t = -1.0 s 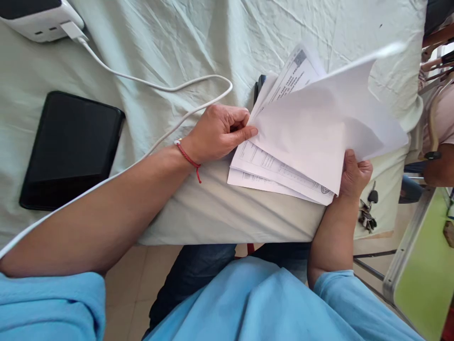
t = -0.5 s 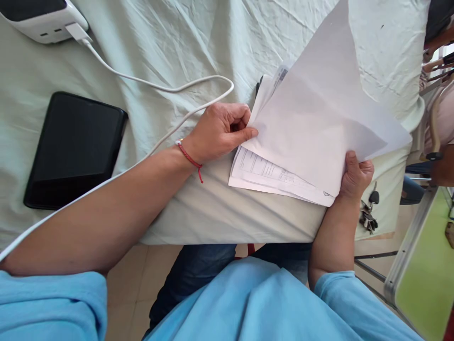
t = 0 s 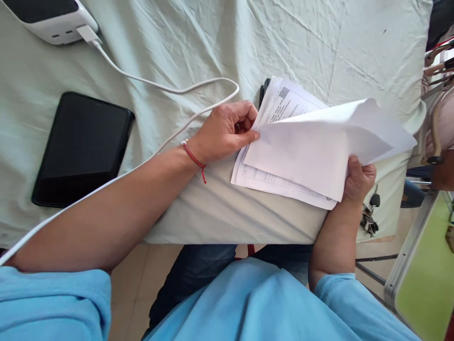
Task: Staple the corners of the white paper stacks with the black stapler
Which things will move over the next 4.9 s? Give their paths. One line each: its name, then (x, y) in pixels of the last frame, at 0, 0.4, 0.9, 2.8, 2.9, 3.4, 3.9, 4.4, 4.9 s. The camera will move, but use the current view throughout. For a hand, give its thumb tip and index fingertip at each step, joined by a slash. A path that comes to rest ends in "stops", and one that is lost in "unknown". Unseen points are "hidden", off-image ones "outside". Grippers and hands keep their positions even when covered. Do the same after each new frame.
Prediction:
white paper stack: (312, 147) (309, 147) (312, 138) (298, 152) (298, 150) (298, 153) (318, 155) (321, 147) (310, 151)
left hand: (265, 135)/(248, 132) (266, 119)/(241, 134) (261, 129)/(252, 126) (264, 113)/(247, 118) (263, 112)/(247, 111) (263, 137)/(257, 134) (284, 194)/(274, 144) (271, 168)/(267, 132) (257, 139)/(260, 135)
right hand: (352, 156)/(353, 152) (347, 159)/(352, 156) (347, 161)/(353, 159) (337, 160)/(342, 161) (337, 161)/(341, 162) (338, 158)/(338, 162) unknown

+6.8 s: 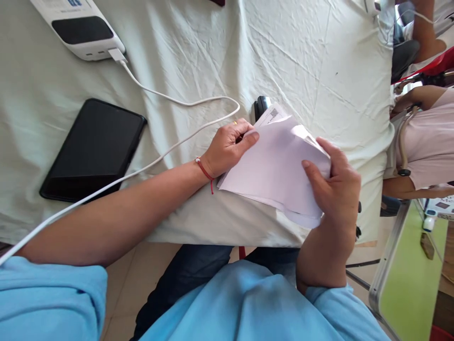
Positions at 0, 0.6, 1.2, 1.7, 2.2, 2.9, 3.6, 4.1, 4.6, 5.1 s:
white paper stack: (277, 169) (281, 170) (277, 168) (275, 165) (274, 163) (273, 159) (273, 161) (273, 163) (273, 163) (279, 161)
left hand: (264, 140)/(249, 146) (263, 142)/(238, 151) (259, 136)/(232, 146) (258, 138)/(236, 148) (264, 135)/(236, 147) (264, 126)/(230, 142) (259, 132)/(239, 144) (260, 134)/(247, 139) (258, 139)/(247, 144) (263, 130)/(247, 143)
right hand: (304, 163)/(312, 144) (333, 166)/(329, 175) (315, 181)/(320, 184) (305, 196)/(309, 203) (290, 214)/(292, 197) (286, 212)/(285, 197) (287, 214)/(279, 211) (283, 215)/(275, 214) (284, 214)/(278, 212) (318, 180)/(330, 172)

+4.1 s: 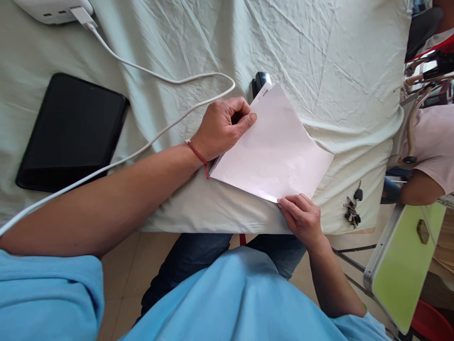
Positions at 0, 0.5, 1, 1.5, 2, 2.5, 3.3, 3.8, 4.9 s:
white paper stack: (273, 150) (273, 150) (279, 148) (285, 137) (317, 116) (305, 129) (285, 173) (289, 173) (296, 177)
black stapler: (261, 83) (261, 83) (261, 83) (261, 83) (261, 83) (261, 83) (261, 83) (261, 83) (268, 97)
left hand: (259, 118)/(244, 123) (257, 123)/(245, 128) (262, 112)/(244, 127) (258, 104)/(243, 119) (264, 128)/(240, 140) (265, 135)/(251, 139) (251, 125)/(256, 130) (252, 120)/(263, 106) (254, 132)/(279, 119)
right hand: (283, 204)/(275, 202) (283, 203)/(278, 201) (320, 168)/(333, 160) (333, 152)/(334, 152) (350, 154)/(345, 149) (344, 154)/(340, 152) (327, 155)/(322, 163) (327, 158)/(325, 164) (330, 162)/(333, 170)

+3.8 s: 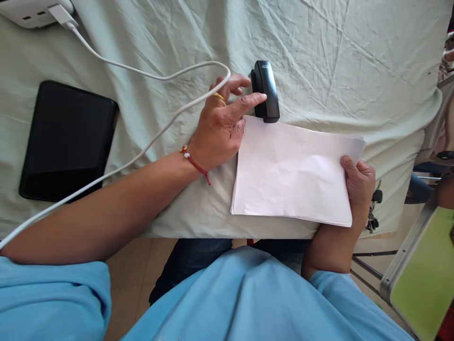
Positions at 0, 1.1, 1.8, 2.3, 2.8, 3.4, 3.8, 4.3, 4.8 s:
white paper stack: (297, 172) (305, 176) (302, 175) (292, 186) (293, 166) (295, 146) (304, 134) (322, 115) (301, 135)
left hand: (252, 117)/(264, 100) (255, 130)/(282, 114) (252, 127)/(275, 119) (259, 123)/(270, 101) (260, 129)/(245, 121) (263, 122)/(236, 128) (267, 127)/(239, 133) (262, 128)/(229, 132) (263, 118)/(255, 114)
right hand: (341, 156)/(339, 163) (344, 160)/(347, 170) (345, 157)/(345, 163) (338, 164)/(340, 167) (352, 157)/(347, 157) (349, 153)/(347, 152) (357, 150)/(352, 151) (362, 148)/(356, 148) (356, 151)/(352, 151)

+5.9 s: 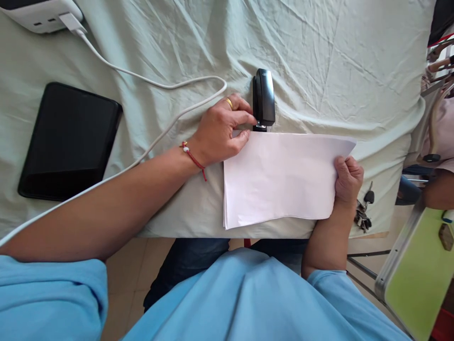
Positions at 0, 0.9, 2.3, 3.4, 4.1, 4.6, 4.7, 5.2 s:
white paper stack: (282, 177) (291, 175) (292, 162) (289, 171) (288, 184) (301, 148) (303, 143) (303, 130)
left hand: (246, 133)/(255, 129) (245, 126)/(251, 124) (245, 158)/(238, 162) (246, 124)/(267, 107) (249, 119)/(259, 102) (258, 117)/(244, 134) (268, 136)/(242, 136) (262, 128)/(239, 128)
right hand: (339, 156)/(334, 166) (339, 156)/(336, 164) (339, 154)/(333, 161) (338, 156)/(334, 163) (339, 162)/(331, 164) (357, 155)/(350, 162) (356, 154)/(349, 160) (339, 153)/(338, 155)

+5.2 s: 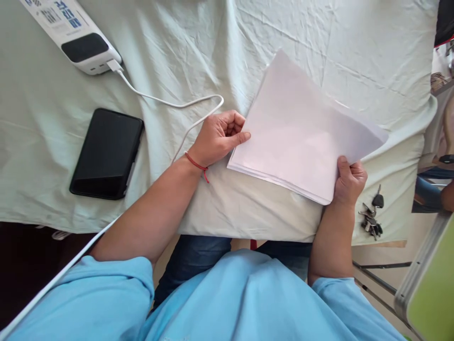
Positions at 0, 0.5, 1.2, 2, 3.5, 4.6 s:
white paper stack: (299, 134) (308, 132) (307, 129) (287, 184) (277, 170) (293, 169)
left hand: (258, 135)/(239, 136) (256, 143)/(243, 142) (258, 130)/(237, 141) (251, 149)/(248, 157) unknown
right hand: (339, 156)/(339, 158) (349, 155)/(348, 156) (348, 155)/(347, 157) (333, 160)/(331, 166) (345, 172)/(336, 167) (318, 183)/(323, 177)

